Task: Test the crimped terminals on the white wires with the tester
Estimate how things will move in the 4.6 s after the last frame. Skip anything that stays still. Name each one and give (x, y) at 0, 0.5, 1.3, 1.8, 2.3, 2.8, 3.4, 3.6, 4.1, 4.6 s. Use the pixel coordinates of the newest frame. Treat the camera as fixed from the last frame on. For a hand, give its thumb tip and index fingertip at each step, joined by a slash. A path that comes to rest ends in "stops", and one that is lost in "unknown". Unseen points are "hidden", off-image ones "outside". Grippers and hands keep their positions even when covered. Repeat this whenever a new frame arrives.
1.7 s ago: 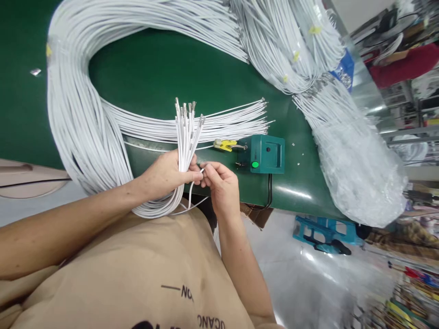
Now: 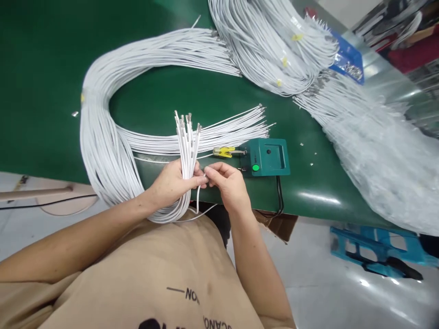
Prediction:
bunch of white wires with crimped terminals: (187, 163) (193, 165) (193, 166) (193, 165) (195, 166) (199, 170) (195, 161) (198, 156) (201, 150) (201, 149)
left hand: (208, 178)/(198, 176) (214, 177)/(203, 173) (216, 177)/(202, 174) (216, 178)/(203, 176) (218, 177)/(212, 164) (218, 183)/(219, 171) (214, 173)/(214, 161) (218, 166)/(216, 154) (220, 155)/(216, 146) (217, 156)/(215, 146)
right hand: (205, 168)/(206, 171) (217, 171)/(216, 171) (218, 174)/(214, 168) (219, 175)/(215, 172) (224, 169)/(218, 168) (220, 174)/(218, 176) (214, 173)/(212, 175) (230, 160)/(226, 151) (240, 152)/(232, 152) (238, 149)/(233, 152)

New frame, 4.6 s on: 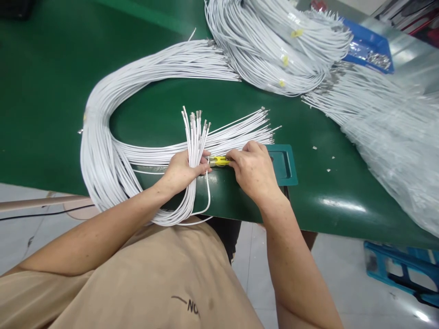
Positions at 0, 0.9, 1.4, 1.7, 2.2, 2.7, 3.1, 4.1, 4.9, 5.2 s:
bunch of white wires with crimped terminals: (194, 159) (182, 163) (188, 176) (184, 171) (185, 172) (185, 174) (182, 174) (188, 165) (193, 161) (184, 163)
left hand: (211, 165)/(210, 155) (204, 170)/(202, 155) (208, 188)/(207, 182) (203, 179)/(200, 175) (206, 182)/(196, 178) (206, 184)/(197, 184) (203, 184)/(194, 180) (208, 173)/(209, 161) (209, 169)/(209, 159) (205, 169)/(203, 157)
right hand: (234, 158)/(229, 160) (198, 219)/(193, 224) (216, 175)/(215, 178) (204, 170)/(206, 175) (208, 166)/(206, 167) (207, 160)/(204, 174) (210, 169)/(204, 174) (235, 162)/(229, 164) (228, 160)/(224, 155) (194, 199)/(194, 205)

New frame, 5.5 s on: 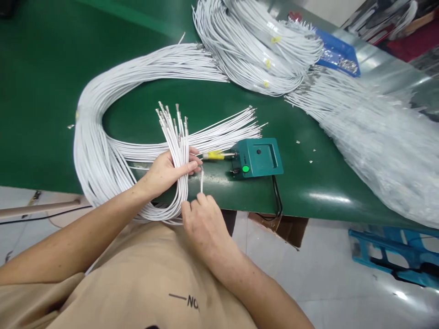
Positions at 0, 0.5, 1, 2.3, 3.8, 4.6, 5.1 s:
bunch of white wires with crimped terminals: (181, 159) (177, 167) (177, 164) (178, 165) (188, 155) (182, 160) (196, 176)
left hand: (199, 164)/(199, 155) (196, 171)/(196, 171) (198, 171)/(187, 167) (200, 173)/(194, 166) (204, 160)/(202, 151) (201, 169)/(199, 163) (184, 165)/(187, 148)
right hand: (192, 215)/(188, 219) (199, 167)/(199, 174) (197, 163)/(199, 163) (203, 162)/(199, 164) (230, 153)/(223, 156) (188, 203)/(186, 206) (179, 198)/(178, 188)

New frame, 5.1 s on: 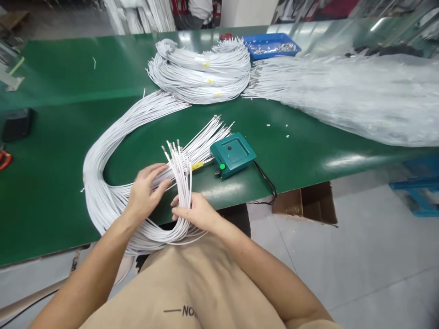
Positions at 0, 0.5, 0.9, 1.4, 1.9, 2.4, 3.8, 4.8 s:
bunch of white wires with crimped terminals: (184, 187) (185, 187) (176, 180) (175, 177) (165, 178) (165, 181) (172, 175) (167, 175)
yellow alligator clip: (197, 165) (197, 165) (197, 165) (197, 165) (197, 165) (197, 165) (191, 166) (183, 161)
left hand: (169, 182)/(169, 169) (149, 175)/(143, 161) (173, 173)/(179, 164) (184, 177)/(187, 174) (182, 179)/(176, 178) (181, 183)/(174, 180) (184, 175)/(184, 165) (180, 175)/(178, 166)
right hand: (174, 210)/(172, 203) (170, 199)/(169, 202) (160, 198)/(161, 204) (181, 164)/(185, 165) (179, 169)/(181, 172) (175, 163)/(180, 174) (201, 163)/(199, 164) (174, 207)/(178, 211)

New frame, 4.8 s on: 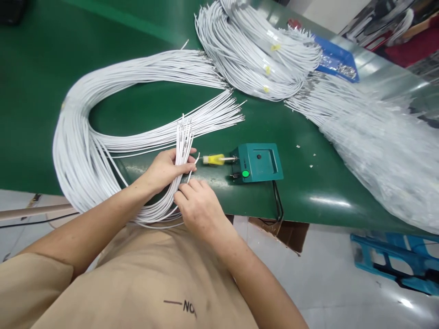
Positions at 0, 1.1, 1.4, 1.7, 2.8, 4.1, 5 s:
bunch of white wires with crimped terminals: (182, 159) (179, 162) (179, 163) (178, 165) (183, 164) (185, 162) (191, 161)
left hand: (198, 166)/(196, 152) (197, 172)/(190, 166) (198, 169)/(189, 167) (197, 170)/(188, 167) (201, 170)/(207, 157) stops
right hand: (179, 198)/(180, 203) (195, 159)/(196, 164) (202, 158)/(198, 160) (208, 151)/(198, 157) (203, 163)/(200, 164) (209, 159)/(207, 160) (228, 156)/(221, 161)

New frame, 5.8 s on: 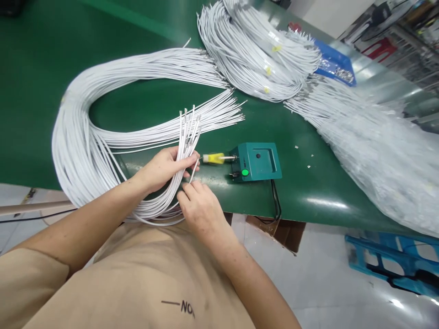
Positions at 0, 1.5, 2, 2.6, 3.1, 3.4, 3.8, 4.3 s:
bunch of white wires with crimped terminals: (184, 155) (181, 162) (181, 163) (180, 163) (186, 166) (187, 165) (186, 160) (187, 159)
left hand: (200, 159)/(199, 157) (203, 169)/(195, 164) (201, 169)/(192, 165) (200, 169)/(194, 165) (204, 173)/(210, 161) (204, 172)/(211, 158) (201, 166)/(206, 153) (205, 162)/(204, 151)
right hand: (181, 197)/(182, 202) (201, 158)/(202, 159) (211, 151)/(203, 155) (209, 157)/(201, 157) (208, 164)/(210, 171) (210, 160)/(205, 163) (212, 162)/(208, 160) (224, 159)/(219, 160)

